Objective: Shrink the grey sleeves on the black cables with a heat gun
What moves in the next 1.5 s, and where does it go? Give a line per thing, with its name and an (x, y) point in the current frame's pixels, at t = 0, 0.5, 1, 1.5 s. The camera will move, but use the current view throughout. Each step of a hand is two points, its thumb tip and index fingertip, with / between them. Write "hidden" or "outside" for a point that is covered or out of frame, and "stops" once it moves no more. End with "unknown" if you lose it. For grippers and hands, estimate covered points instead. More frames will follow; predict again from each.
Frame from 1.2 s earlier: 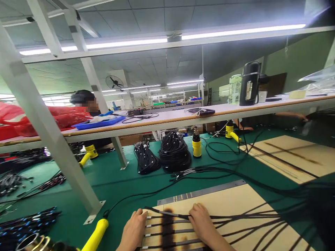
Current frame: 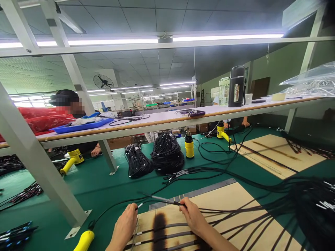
black cable with grey sleeve: (167, 201) (168, 212) (176, 191) (176, 191)
black cable with grey sleeve: (207, 210) (185, 203) (176, 200) (172, 210)
left hand: (135, 209)/(137, 211) (132, 202)/(136, 199) (133, 202)/(136, 199) (135, 211)/(139, 210)
right hand: (183, 207)/(180, 208) (185, 216)/(179, 215) (184, 194)/(182, 187) (178, 231)/(173, 224)

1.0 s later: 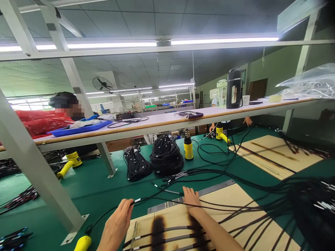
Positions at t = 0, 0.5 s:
black cable with grey sleeve: (175, 202) (172, 213)
left hand: (132, 206)/(135, 202) (134, 215)/(138, 214)
right hand: (184, 196)/(181, 189) (178, 235)/(172, 227)

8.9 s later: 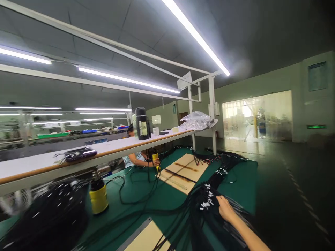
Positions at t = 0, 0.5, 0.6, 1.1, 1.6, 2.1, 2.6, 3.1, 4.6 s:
black cable with grey sleeve: (197, 237) outside outside outside outside outside hidden hidden outside
right hand: (219, 205)/(213, 199) outside outside outside outside outside outside unknown

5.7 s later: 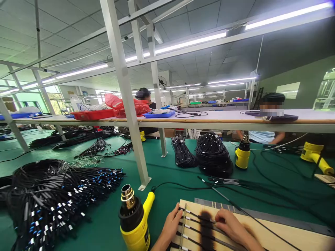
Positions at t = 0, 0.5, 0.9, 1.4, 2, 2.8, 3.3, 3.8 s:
black cable with grey sleeve: (209, 222) (210, 221) (211, 222) (207, 221) (202, 222) (205, 222) (207, 219) (208, 219)
left hand: (182, 210)/(182, 204) (184, 210)/(181, 201) (185, 209)/(182, 201) (184, 210)/(182, 202) (184, 213)/(182, 204) (189, 219)/(191, 206) (200, 220)/(204, 222) (199, 219)/(203, 223)
right hand: (221, 225)/(219, 224) (225, 225)/(222, 225) (226, 226)/(224, 226) (219, 225)/(215, 221) (211, 226)/(207, 221) (209, 225)/(205, 221) stops

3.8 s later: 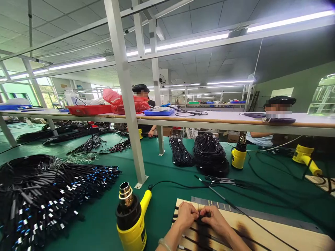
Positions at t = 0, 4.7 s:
black cable with grey sleeve: (204, 218) (232, 225)
left hand: (196, 217)/(199, 221) (190, 208)/(184, 209)
right hand: (205, 221)/(200, 219) (258, 237)/(254, 235)

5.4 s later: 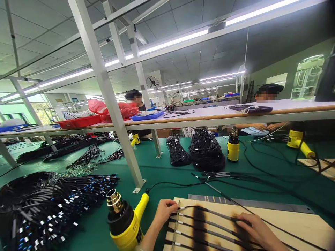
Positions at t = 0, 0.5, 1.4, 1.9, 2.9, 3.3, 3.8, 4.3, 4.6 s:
black cable with grey sleeve: (218, 214) (219, 215) (218, 214) (216, 214) (216, 214) (215, 215) (211, 212) (202, 210) (201, 211)
right hand: (237, 221)/(237, 226) (237, 219)/(238, 226) (236, 217)/(239, 224) (239, 223)/(234, 220) (237, 219)/(236, 225) (237, 219)/(237, 225) (221, 218)/(214, 211) (201, 212)/(197, 213) (200, 212)/(196, 213)

